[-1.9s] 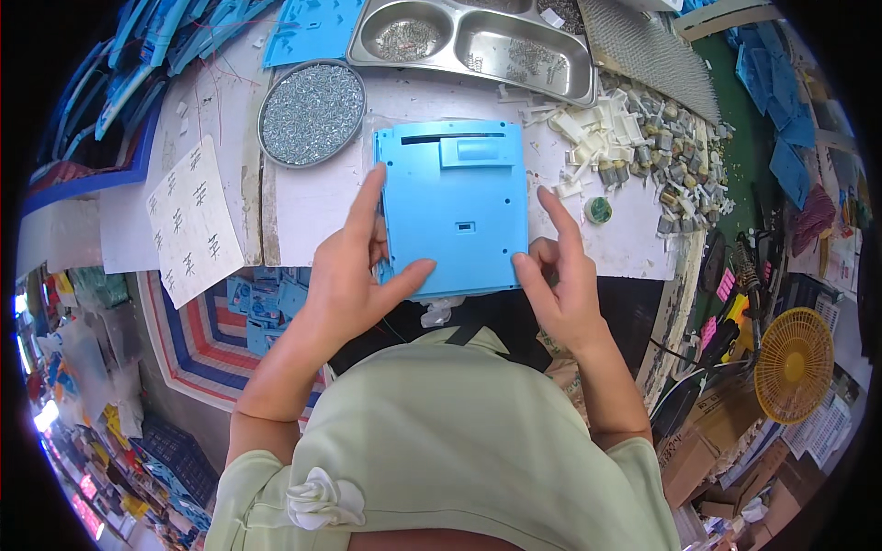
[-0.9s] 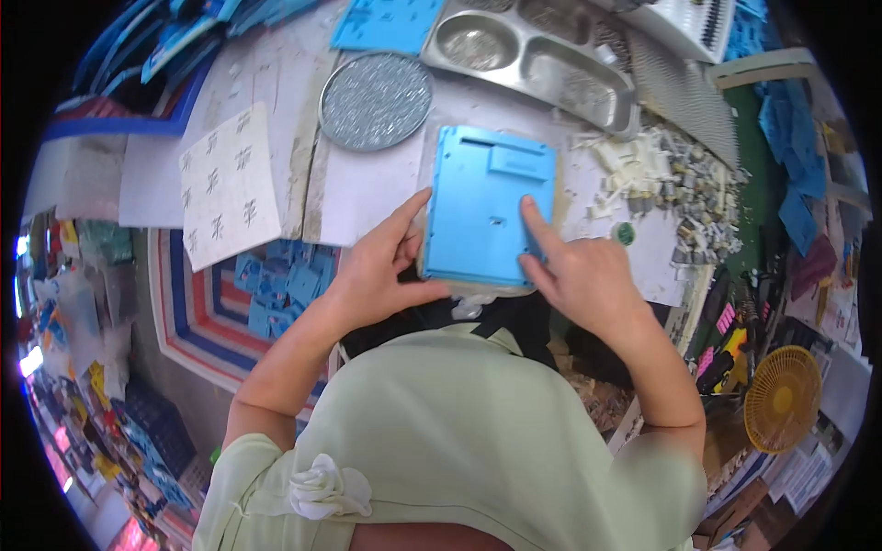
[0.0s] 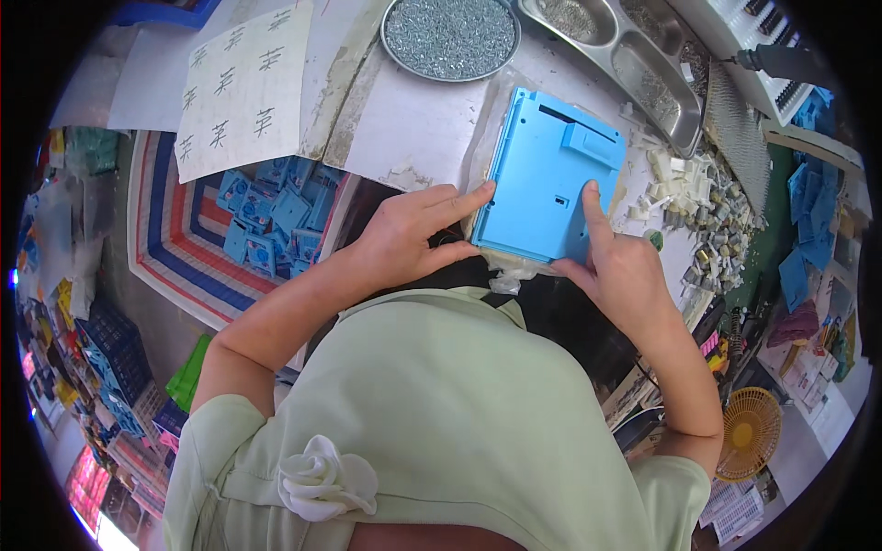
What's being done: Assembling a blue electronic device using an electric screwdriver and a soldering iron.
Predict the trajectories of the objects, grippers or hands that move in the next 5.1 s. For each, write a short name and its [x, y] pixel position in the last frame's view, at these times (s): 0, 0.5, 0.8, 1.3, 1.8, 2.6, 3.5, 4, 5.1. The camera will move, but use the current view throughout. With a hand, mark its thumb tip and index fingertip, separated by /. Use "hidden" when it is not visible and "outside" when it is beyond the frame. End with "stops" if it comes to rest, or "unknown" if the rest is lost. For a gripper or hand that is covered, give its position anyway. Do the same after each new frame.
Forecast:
left hand: [467, 253]/[495, 183] [442, 46]/[434, 40] [422, 41]/[408, 45] [470, 106]/[466, 101] [513, 127]/[489, 122] [514, 125]/[493, 123] [425, 62]/[415, 55] [428, 49]/[415, 47] [551, 246]/[579, 238]
right hand: [563, 266]/[590, 188] [489, 41]/[490, 30] [460, 27]/[470, 23] [627, 137]/[627, 133] [625, 131]/[623, 130] [458, 35]/[469, 27] [578, 203]/[598, 193] [627, 223]/[644, 206] [632, 244]/[644, 236]

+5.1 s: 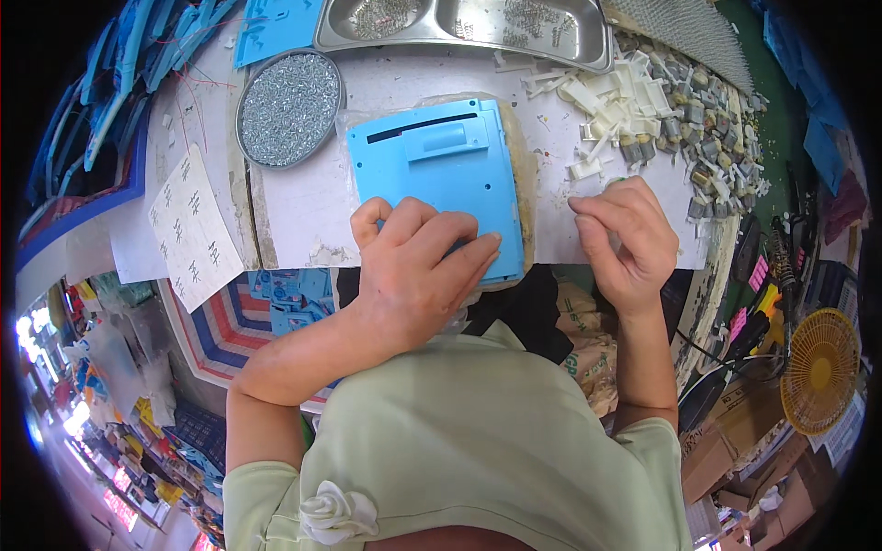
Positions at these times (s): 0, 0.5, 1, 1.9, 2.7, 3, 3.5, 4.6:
gray electric screwdriver: hidden hidden outside [651, 116] [625, 410] [551, 433] [503, 425] [680, 44]
left hand: [477, 259]/[495, 241] [288, 134]/[280, 129] [404, 208]/[385, 193] [308, 111]/[296, 103] [280, 97]/[272, 96] [432, 219]/[436, 204] [451, 236]/[457, 217] [451, 245]/[450, 234]

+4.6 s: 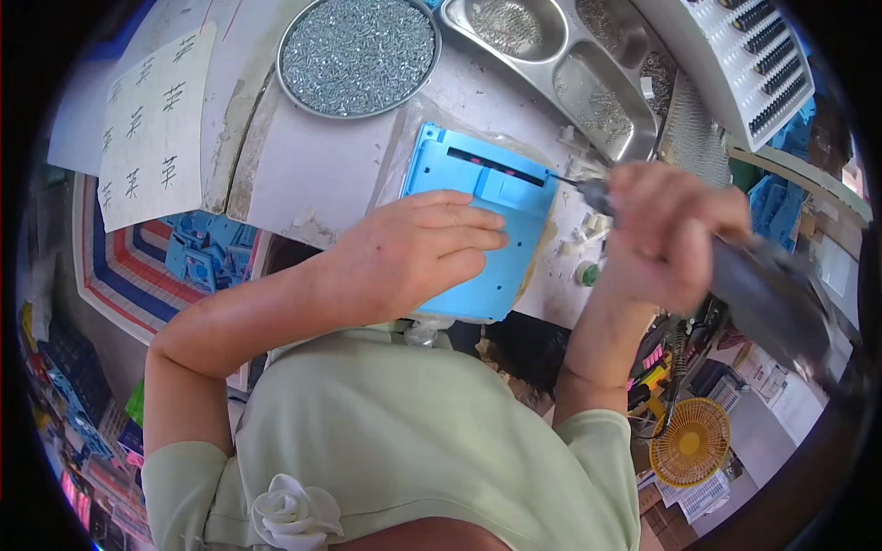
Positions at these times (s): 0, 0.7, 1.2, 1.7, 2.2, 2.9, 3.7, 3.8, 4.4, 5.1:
gray electric screwdriver: [737, 275] [707, 409] [687, 381] [509, 44] [448, 186] [654, 481] outside [324, 541] [534, 547] outside
left hand: [461, 275]/[465, 266] [463, 252]/[478, 243] [428, 223]/[432, 209] [355, 63]/[347, 64] [371, 64]/[350, 63] [414, 218]/[428, 203] [353, 73]/[342, 64] [362, 71]/[348, 65] [390, 234]/[393, 225] [398, 260]/[441, 250]
right hand: [680, 243]/[681, 235] [671, 478]/[695, 398] [680, 432]/[683, 344] [521, 86]/[542, 80] [491, 170]/[539, 152] [647, 504]/[684, 393] [423, 451]/[461, 362] [384, 401]/[431, 348] [554, 538]/[571, 453] [415, 474]/[438, 425]

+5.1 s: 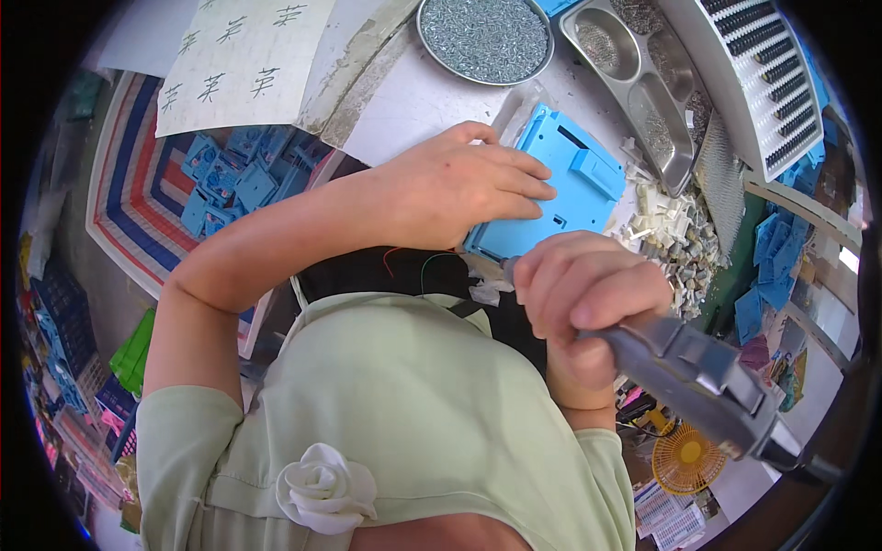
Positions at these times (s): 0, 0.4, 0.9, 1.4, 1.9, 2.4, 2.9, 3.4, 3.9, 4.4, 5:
blue plastic back cover: [554, 193] [554, 193] [554, 193] [554, 193] [536, 171] hidden hidden hidden hidden hidden hidden
gray electric screwdriver: [668, 361] [611, 384] [718, 319] [696, 349] [788, 331] [777, 261] [787, 242] [788, 177] stops
blue device housing with circuit board: hidden hidden hidden hidden hidden hidden hidden hidden [643, 184] [556, 201] [551, 199]
left hand: [484, 217]/[528, 212] [486, 215]/[525, 210] [539, 220]/[574, 211] [534, 217]/[568, 210] [468, 144]/[487, 78] [184, 241]/[174, 251] unknown
right hand: [567, 366]/[582, 321] [478, 332]/[511, 302] [709, 286]/[712, 258] [675, 316]/[674, 294] [785, 316]/[791, 288] [763, 234]/[769, 222] [780, 223]/[792, 201] [716, 266]/[757, 249] [656, 217]/[612, 187] [572, 208]/[587, 232] [577, 277]/[605, 239]

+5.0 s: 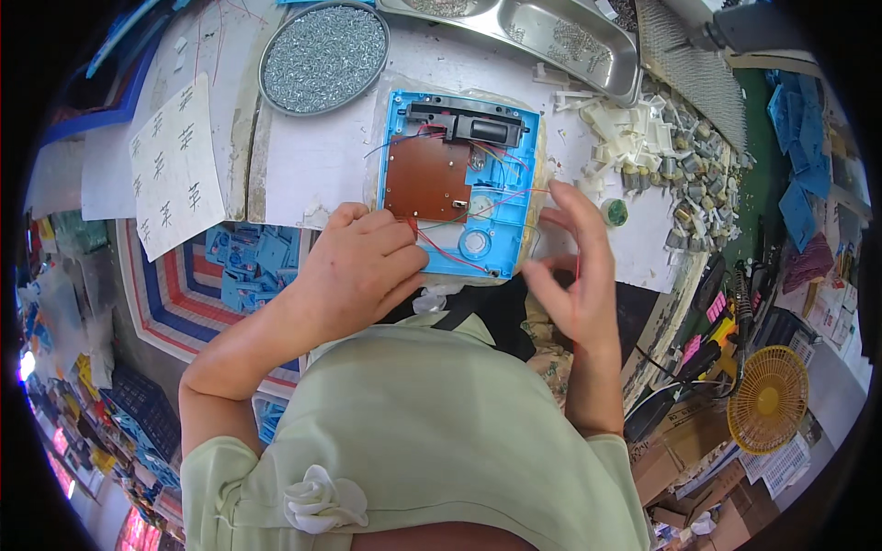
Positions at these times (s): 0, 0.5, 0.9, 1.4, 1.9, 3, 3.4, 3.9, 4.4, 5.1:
left hand: [415, 282]/[423, 263] [466, 285]/[496, 265] [392, 282]/[402, 271] [380, 308]/[381, 295] [391, 276]/[392, 259] [385, 272]/[394, 264] [385, 278]/[394, 269] [385, 280]/[395, 270] [384, 276]/[394, 262] [379, 280]/[391, 262]
right hand: [544, 250]/[556, 195] [568, 420]/[556, 406] [441, 285]/[434, 248] [404, 274]/[411, 260] [419, 276]/[411, 228] [581, 188]/[584, 163] unknown

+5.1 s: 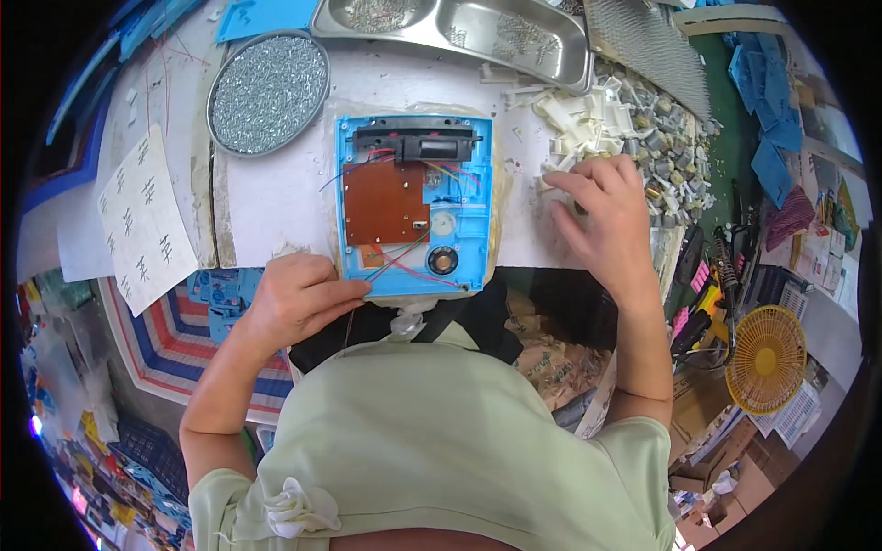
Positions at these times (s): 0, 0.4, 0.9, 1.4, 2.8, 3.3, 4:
small motor with white plastic bracket: hidden [562, 142] [568, 184] [571, 240] [565, 279] [471, 226] [442, 220]
left hand: [354, 305]/[363, 287] [418, 64]/[425, 48] [459, 38]/[464, 41] [481, 163]/[487, 156] [464, 203]/[462, 194] [420, 200]/[423, 190] [416, 196]/[419, 190]
right hand: [548, 211]/[543, 191] [569, 148]/[575, 142] [525, 156]/[524, 123] [575, 227]/[588, 213] [578, 295]/[560, 261] [498, 245]/[499, 221] [465, 241]/[461, 219]

